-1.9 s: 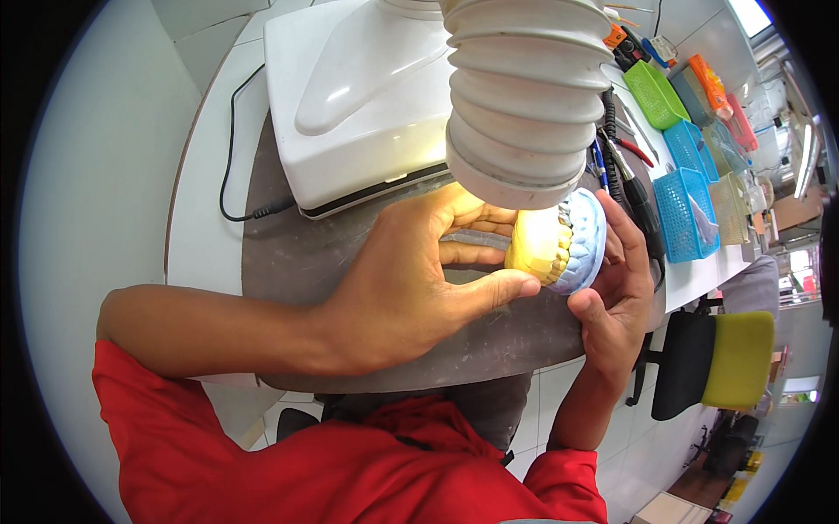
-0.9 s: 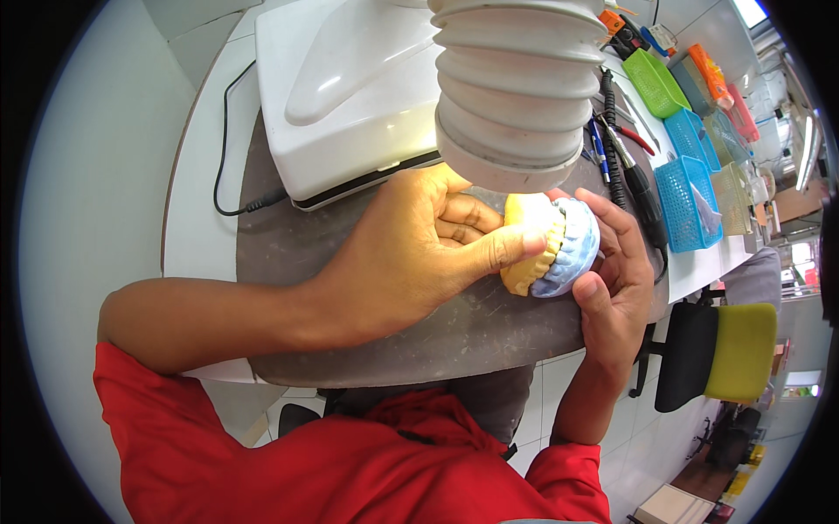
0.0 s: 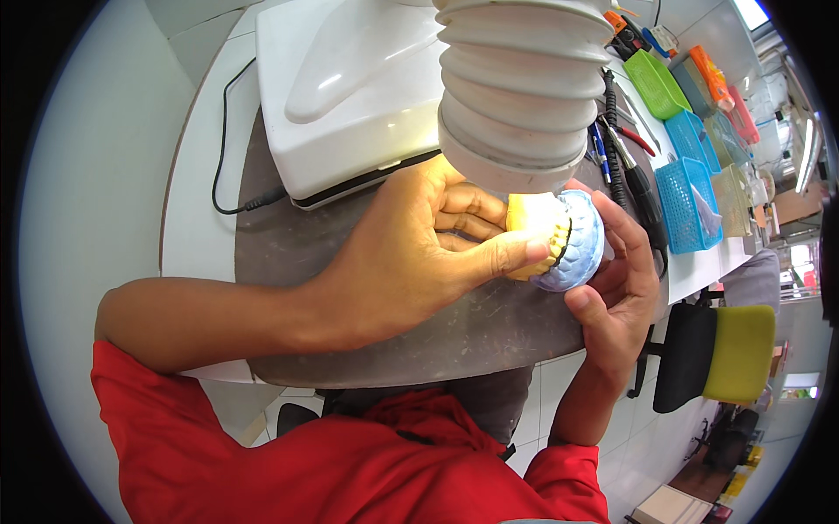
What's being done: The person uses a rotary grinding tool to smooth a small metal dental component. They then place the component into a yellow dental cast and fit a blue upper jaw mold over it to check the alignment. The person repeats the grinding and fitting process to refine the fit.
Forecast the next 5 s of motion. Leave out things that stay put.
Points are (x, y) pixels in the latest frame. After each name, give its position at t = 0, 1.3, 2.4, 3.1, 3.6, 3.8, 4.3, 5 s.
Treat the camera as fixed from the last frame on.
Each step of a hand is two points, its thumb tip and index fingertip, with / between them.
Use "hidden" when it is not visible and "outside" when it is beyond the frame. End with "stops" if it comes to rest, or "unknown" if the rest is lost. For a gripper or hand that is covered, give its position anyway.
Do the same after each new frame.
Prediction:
yellow dental cast: (535, 236) (546, 207) (554, 227) (530, 267) (540, 281) (542, 286) (552, 277) (574, 318)
blue upper jaw mold: (578, 242) (582, 221) (593, 224) (560, 233) (561, 237) (563, 239) (571, 239) (598, 276)
small metal dental crown piece: hidden (569, 184) (578, 214) (540, 245) (548, 259) (550, 264) hidden hidden
left hand: (532, 251)/(519, 203) (550, 265)/(532, 163) (536, 277)/(538, 177) (530, 310)/(528, 231) (529, 326)/(530, 247) (530, 326)/(527, 252) (524, 313)/(539, 200) (533, 324)/(594, 239)
right hand: (566, 295)/(599, 191) (594, 265)/(605, 177) (585, 275)/(611, 197) (513, 302)/(582, 214) (525, 294)/(584, 215) (527, 296)/(586, 219) (542, 303)/(608, 222) (534, 325)/(621, 239)

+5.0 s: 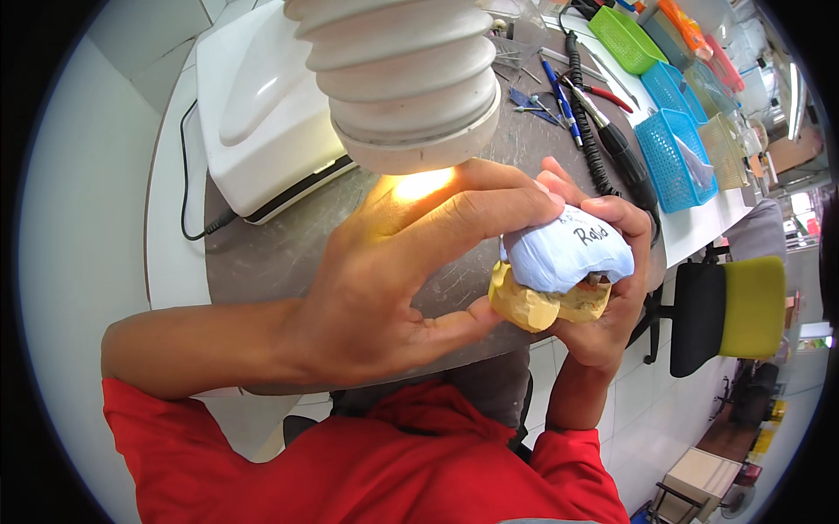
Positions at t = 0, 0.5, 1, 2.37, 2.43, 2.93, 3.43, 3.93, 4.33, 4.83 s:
yellow dental cast: (544, 299) (540, 305) (555, 211) (513, 231) (514, 231) (512, 228) (520, 194) (517, 202) (513, 198) (497, 201)
blue upper jaw mold: (566, 249) (567, 255) (584, 179) (543, 190) (544, 191) (539, 188) (544, 154) (538, 165) (541, 123) (529, 133)
small metal dental crown piece: hidden hidden hidden (519, 210) (518, 209) (512, 203) (508, 199) (505, 195) (502, 192) (488, 217)
left hand: (502, 309)/(549, 208) (509, 312)/(557, 216) (462, 235)/(459, 146) (518, 250)/(507, 198) (517, 248)/(506, 196) (497, 236)/(487, 183) (492, 195)/(477, 165) (479, 206)/(461, 170) (491, 225)/(483, 176) (460, 244)/(475, 205)
right hand: (505, 310)/(589, 204) (506, 316)/(588, 205) (543, 248)/(608, 156) (521, 251)/(549, 158) (522, 252)/(548, 158) (524, 256)/(541, 157) (526, 218)/(518, 119) (520, 227)/(519, 129) (565, 134)/(546, 96) (554, 129)/(561, 120)

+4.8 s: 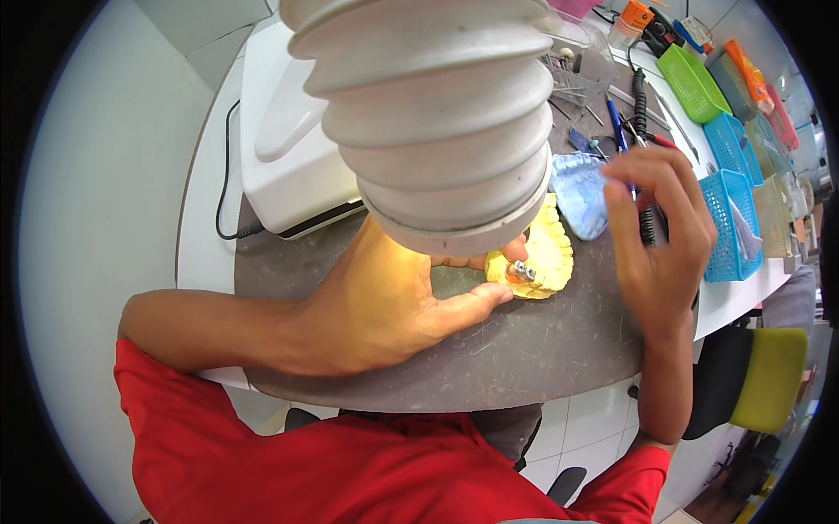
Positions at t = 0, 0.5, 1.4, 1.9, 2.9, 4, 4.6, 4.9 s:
small metal dental crown piece: (523, 271) (528, 265) (535, 252) hidden hidden hidden hidden hidden
rotary grinding handpiece with disc: (648, 170) (648, 170) (648, 170) (674, 184) (601, 253) stops
left hand: (489, 293)/(512, 256) (505, 296)/(517, 249) (511, 255)/(520, 221) (505, 256)/(515, 234) (514, 260)/(520, 252) (514, 257)/(525, 256) stops
right hand: (609, 185)/(618, 177) (540, 270)/(549, 258) (541, 259)/(559, 231) (660, 153)/(667, 149) (515, 287)/(602, 261) stops

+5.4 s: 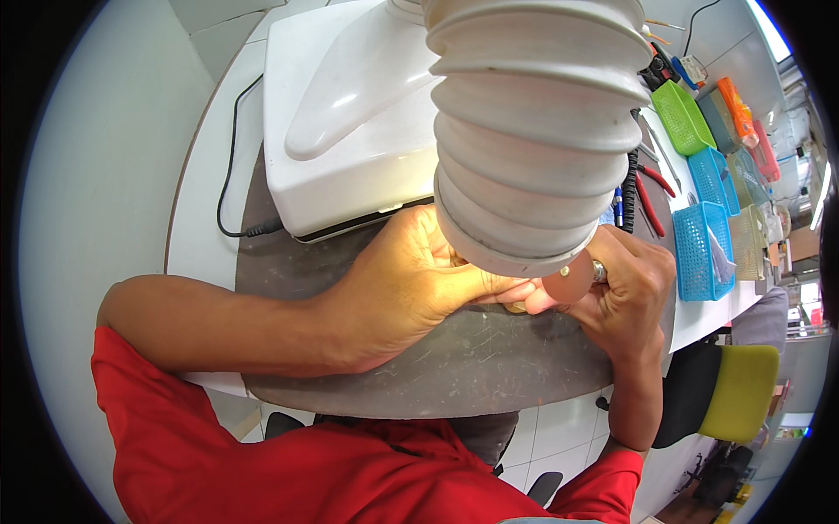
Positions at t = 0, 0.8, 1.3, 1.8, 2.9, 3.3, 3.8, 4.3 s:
left hand: (535, 273)/(538, 275) (532, 274)/(540, 269) (533, 273)/(538, 272) (531, 277)/(538, 272) (531, 271)/(537, 250) stops
right hand: (517, 299)/(593, 276) (529, 291)/(574, 252) (514, 301)/(595, 278) (529, 291)/(571, 247) (531, 291)/(594, 269) (533, 289)/(596, 272) (523, 293)/(600, 281) (538, 283)/(594, 269)

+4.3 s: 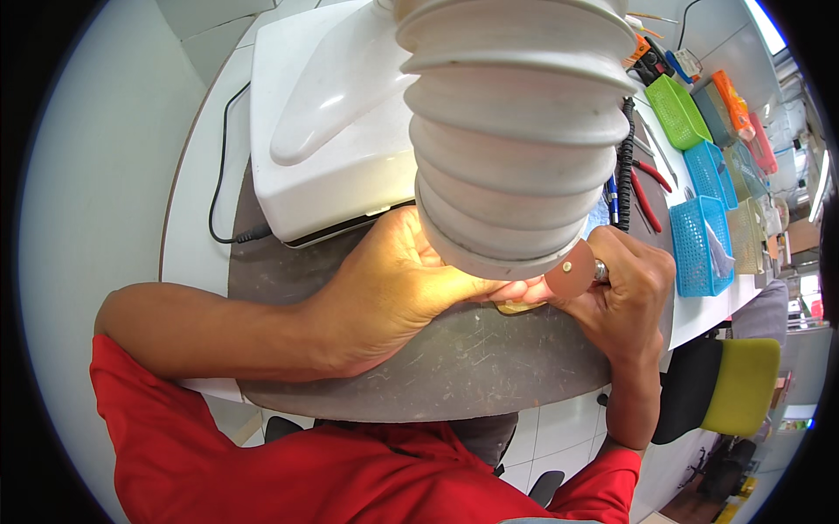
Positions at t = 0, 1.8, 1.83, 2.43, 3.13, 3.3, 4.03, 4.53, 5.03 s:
left hand: (522, 276)/(527, 254) (525, 269)/(522, 268) (526, 270)/(523, 269) (517, 283)/(524, 247) (531, 291)/(527, 251) stops
right hand: (532, 284)/(589, 269) (526, 290)/(567, 263) (526, 290)/(567, 264) (534, 277)/(582, 269) (516, 290)/(597, 284) (517, 290)/(599, 283) (517, 290)/(598, 284) (517, 291)/(598, 284) (534, 283)/(581, 266)

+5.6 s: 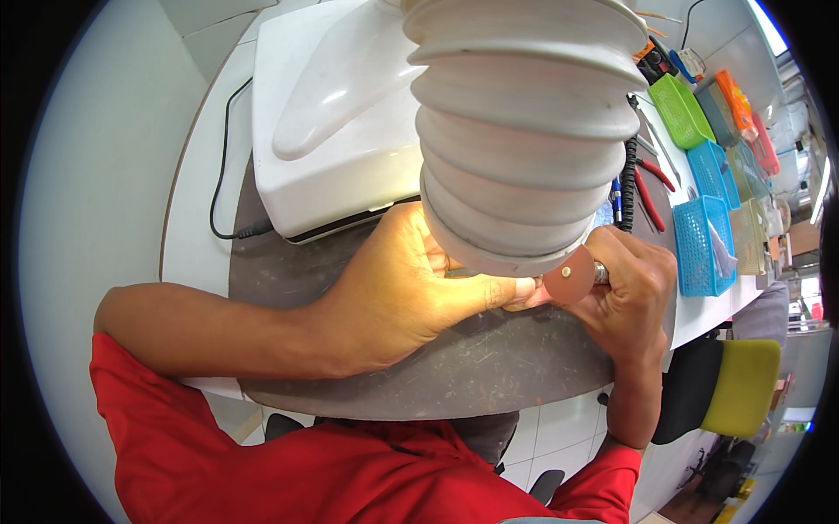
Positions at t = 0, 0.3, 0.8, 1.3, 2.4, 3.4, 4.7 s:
rotary grinding handpiece with disc: (599, 272) (598, 271) (601, 269) (599, 270) (609, 274) (600, 273) (649, 215)
right hand: (535, 283)/(586, 266) (534, 283)/(585, 267) (525, 290)/(594, 274) (528, 289)/(594, 275) (532, 286)/(599, 273) (537, 282)/(591, 272) (644, 198)/(645, 174)

